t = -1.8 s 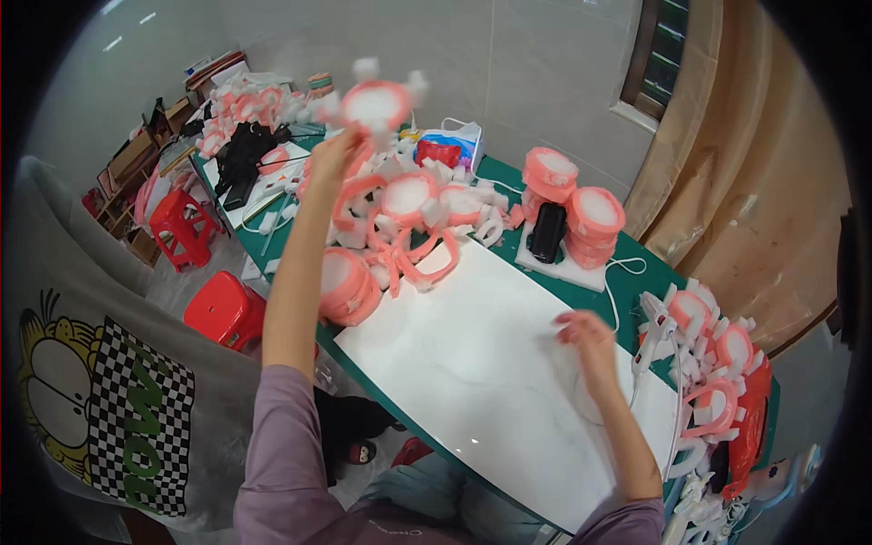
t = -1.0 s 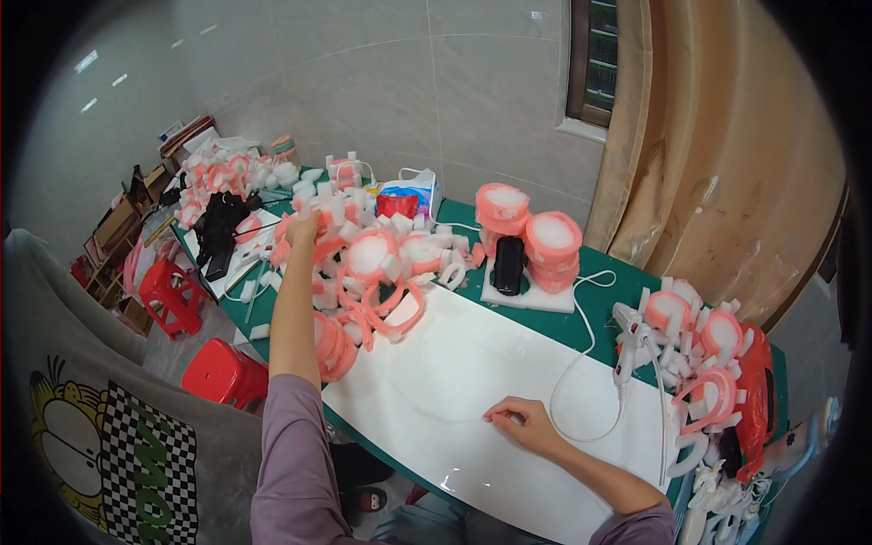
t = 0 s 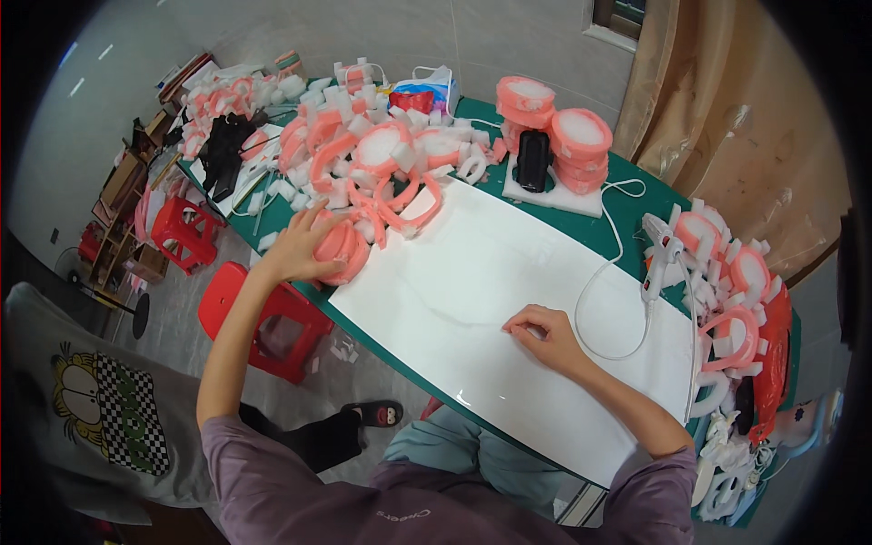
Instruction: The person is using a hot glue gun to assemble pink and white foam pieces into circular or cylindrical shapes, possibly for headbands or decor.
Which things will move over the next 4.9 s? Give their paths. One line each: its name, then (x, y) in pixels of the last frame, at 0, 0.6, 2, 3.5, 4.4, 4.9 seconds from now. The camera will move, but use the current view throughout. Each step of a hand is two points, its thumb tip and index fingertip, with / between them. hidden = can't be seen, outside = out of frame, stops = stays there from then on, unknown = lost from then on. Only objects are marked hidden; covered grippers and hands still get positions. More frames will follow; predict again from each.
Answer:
pink foam ring with white center: (331, 245) (381, 247) (530, 240) (549, 244) (527, 204) (532, 211)
hot glue gun: (661, 248) (661, 248) (673, 237) (607, 304) (658, 250) (661, 243)
left hand: (338, 267)/(345, 216) (391, 290)/(392, 223) (527, 243)/(521, 205) (531, 266)/(542, 232) (502, 233)/(506, 201) (513, 247)/(526, 213)
right hand: (516, 331)/(510, 330) (525, 330)/(516, 324) (657, 259)/(658, 252) (587, 328)/(589, 331) (645, 275)/(649, 271) (655, 264)/(660, 266)

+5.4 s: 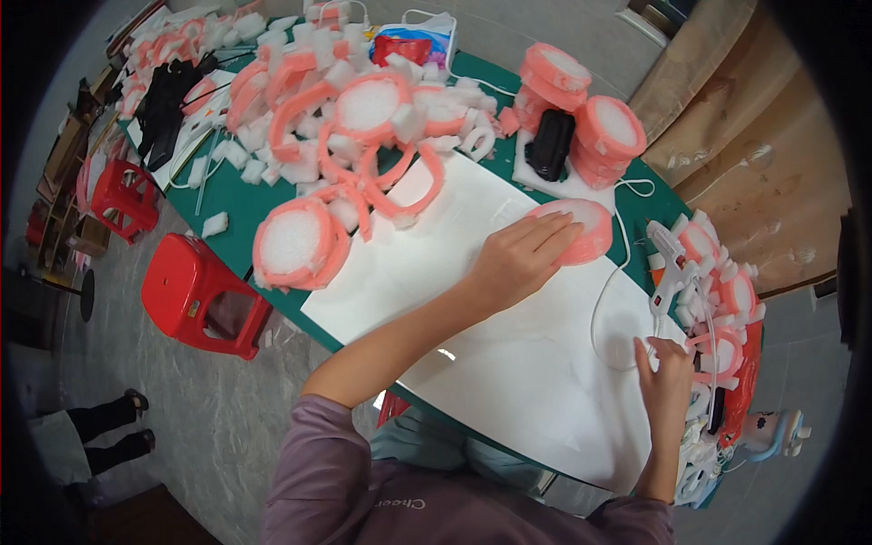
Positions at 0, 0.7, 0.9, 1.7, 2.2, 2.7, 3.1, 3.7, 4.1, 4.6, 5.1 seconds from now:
pink foam ring with white center: (575, 229) (571, 221) (567, 221) (544, 192) (542, 216) (548, 228) (543, 230) (536, 228) (532, 223) (537, 226) (547, 233)
white foam block: hidden hidden (295, 157) (459, 315) (629, 245) (586, 205) (572, 214) (552, 197) (540, 181) (553, 192) (575, 226)
left hand: (553, 253)/(576, 227) (552, 247)/(571, 219) (555, 245)/(570, 220) (533, 232)/(548, 198) (539, 226)/(536, 195) (548, 240)/(545, 206) (551, 241)/(546, 210) (534, 227)/(527, 198) (527, 215)/(523, 195) (535, 223)/(528, 200) (546, 250)/(546, 219)
right hand: (642, 345)/(657, 337) (307, 173)/(295, 170) (312, 166)/(299, 162) (485, 317)/(472, 286) (625, 261)/(639, 229) (598, 240)/(598, 208) (583, 246)/(582, 216) (571, 212)/(552, 190) (555, 186)/(537, 167) (564, 204)/(551, 181) (593, 249)/(587, 216)

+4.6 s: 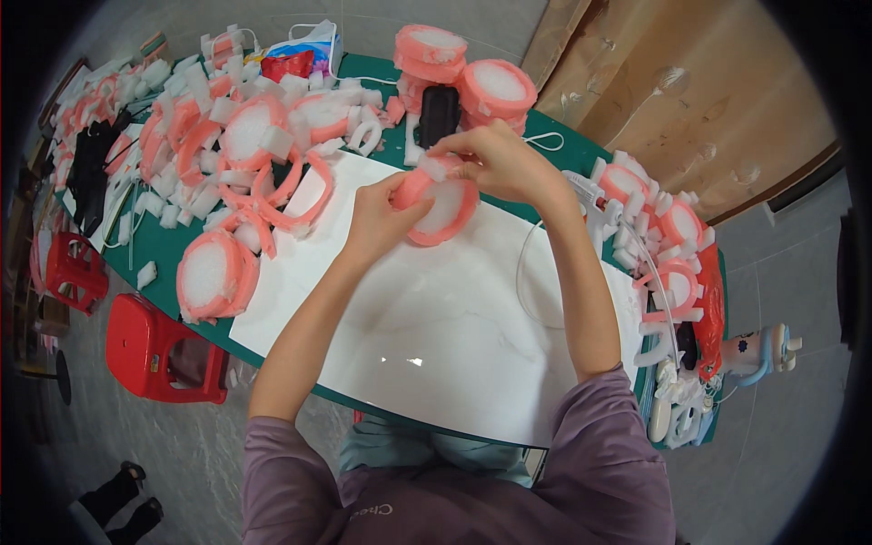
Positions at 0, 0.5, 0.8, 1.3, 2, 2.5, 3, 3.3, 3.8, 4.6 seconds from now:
white foam block: (441, 166) (466, 193) (472, 191) (477, 196) (479, 196) (486, 204) (484, 202) (483, 196) (479, 203) (477, 208)
left hand: (431, 201)/(423, 181) (447, 226)/(442, 195) (440, 241)/(443, 194) (438, 243)/(441, 197) (438, 242)/(444, 197) (433, 254)/(444, 212) (427, 245)/(448, 198) (438, 247)/(449, 198) (433, 244)/(455, 200) (437, 251)/(451, 207)
right hand: (455, 176)/(438, 156) (493, 212)/(477, 180) (495, 212)/(477, 176) (499, 217)/(477, 185) (507, 207)/(485, 183) (516, 209)/(494, 183) (511, 209)/(491, 182) (507, 204)/(491, 178) (498, 208)/(485, 184) (502, 215)/(485, 192)

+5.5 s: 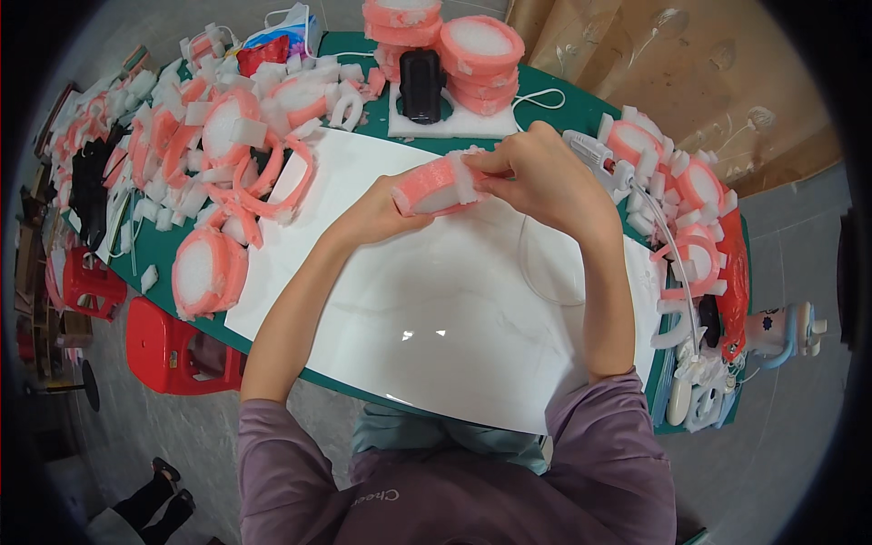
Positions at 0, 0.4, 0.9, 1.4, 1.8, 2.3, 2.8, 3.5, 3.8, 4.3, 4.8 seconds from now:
pink foam ring with white center: (436, 187) (436, 182) (422, 169) (424, 175) (428, 176) (429, 176) (430, 178) (430, 178) (432, 176) (439, 187) (436, 187)
white foam block: (465, 177) (462, 174) (436, 142) (443, 155) (448, 158) (450, 162) (453, 165) (457, 170) (457, 160) (470, 186) (469, 186)
left hand: (428, 221)/(442, 182) (428, 220)/(444, 179) (419, 208)/(428, 156) (422, 210)/(431, 173) (423, 211)/(432, 177) (423, 213)/(432, 179) (425, 213)/(435, 181) (428, 212)/(438, 180) (427, 214)/(439, 176) (426, 212)/(441, 184) (424, 214)/(437, 190)
right hand: (488, 177)/(474, 159) (487, 175)/(479, 159) (456, 143)/(434, 121) (464, 153)/(445, 134) (467, 163)/(453, 142) (471, 162)/(454, 143) (474, 169)/(457, 146) (477, 176)/(462, 152) (479, 158)/(464, 134) (398, 114)/(406, 110) (388, 108)/(405, 134)

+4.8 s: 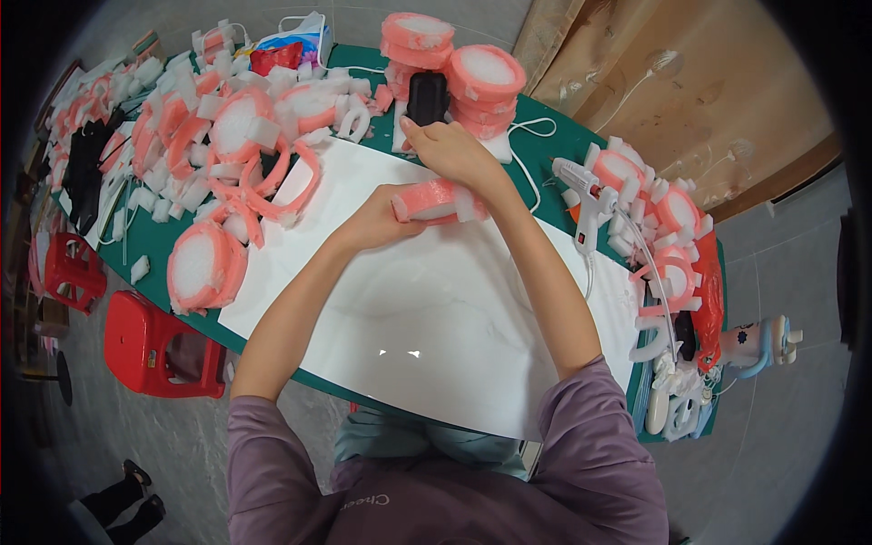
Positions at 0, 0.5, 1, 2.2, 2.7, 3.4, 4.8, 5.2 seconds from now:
pink foam ring with white center: (436, 203) (452, 226) (457, 246) (446, 175) (428, 180) (445, 199) (435, 180) (429, 172)
hot glue gun: (587, 195) (587, 195) (587, 195) (589, 199) (586, 192) (552, 245) (537, 254) (595, 175)
white foam block: (466, 204) (478, 227) (485, 256) (468, 125) (442, 221) (444, 243) hidden hidden
left hand: (422, 228)/(436, 206) (441, 258)/(456, 233) (440, 271)/(457, 248) (438, 203)/(415, 138) (427, 194)/(424, 143) (438, 218)/(442, 181) (426, 198)/(427, 160) (427, 190)/(420, 154)
right hand: (401, 124)/(411, 150) (446, 130)/(443, 138) (436, 183)/(433, 190) (580, 252)/(593, 237) (575, 214)/(578, 212) (530, 282)/(527, 266) (521, 284)/(524, 273) (580, 194)/(586, 190)

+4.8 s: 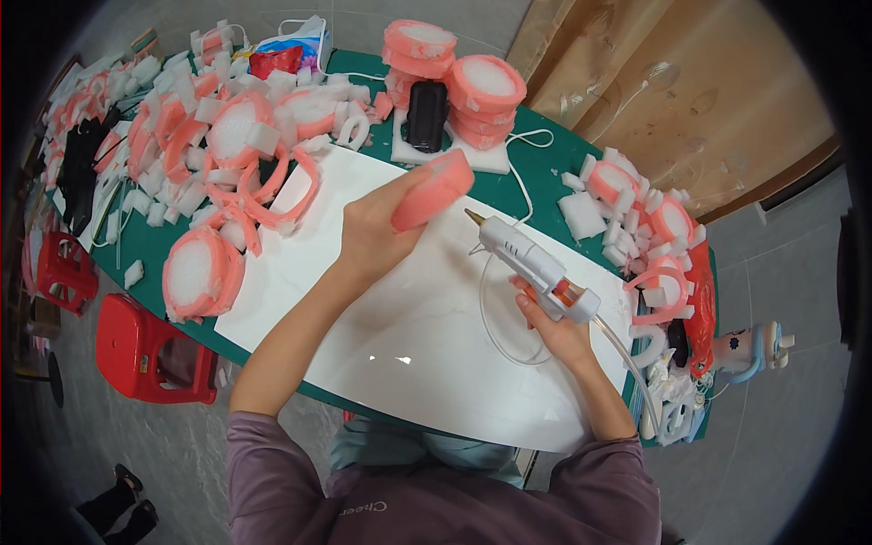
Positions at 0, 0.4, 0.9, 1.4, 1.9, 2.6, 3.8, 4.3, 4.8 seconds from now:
pink foam ring with white center: (433, 191) (428, 184) (446, 188) (443, 184) (425, 190) (426, 197) (433, 193) (444, 195) (440, 167)
hot glue gun: (534, 266) (590, 185) (580, 186) (578, 195) stops
white foam block: hidden hidden hidden hidden hidden hidden hidden (168, 189) (196, 211)
left hand: (424, 209)/(426, 171) (425, 201)/(419, 165) (438, 206)/(436, 172) (436, 202)/(435, 171) (416, 204)/(413, 173) (412, 217)/(419, 177) (433, 216)/(446, 182) (438, 215)/(448, 186) (378, 192)/(393, 170)
right hand: (517, 295)/(521, 284) (575, 204)/(581, 200) (572, 210)/(583, 205) (579, 254)/(591, 233) outside outside (191, 217)/(181, 214) (184, 203)/(173, 199) (253, 231)/(187, 174)

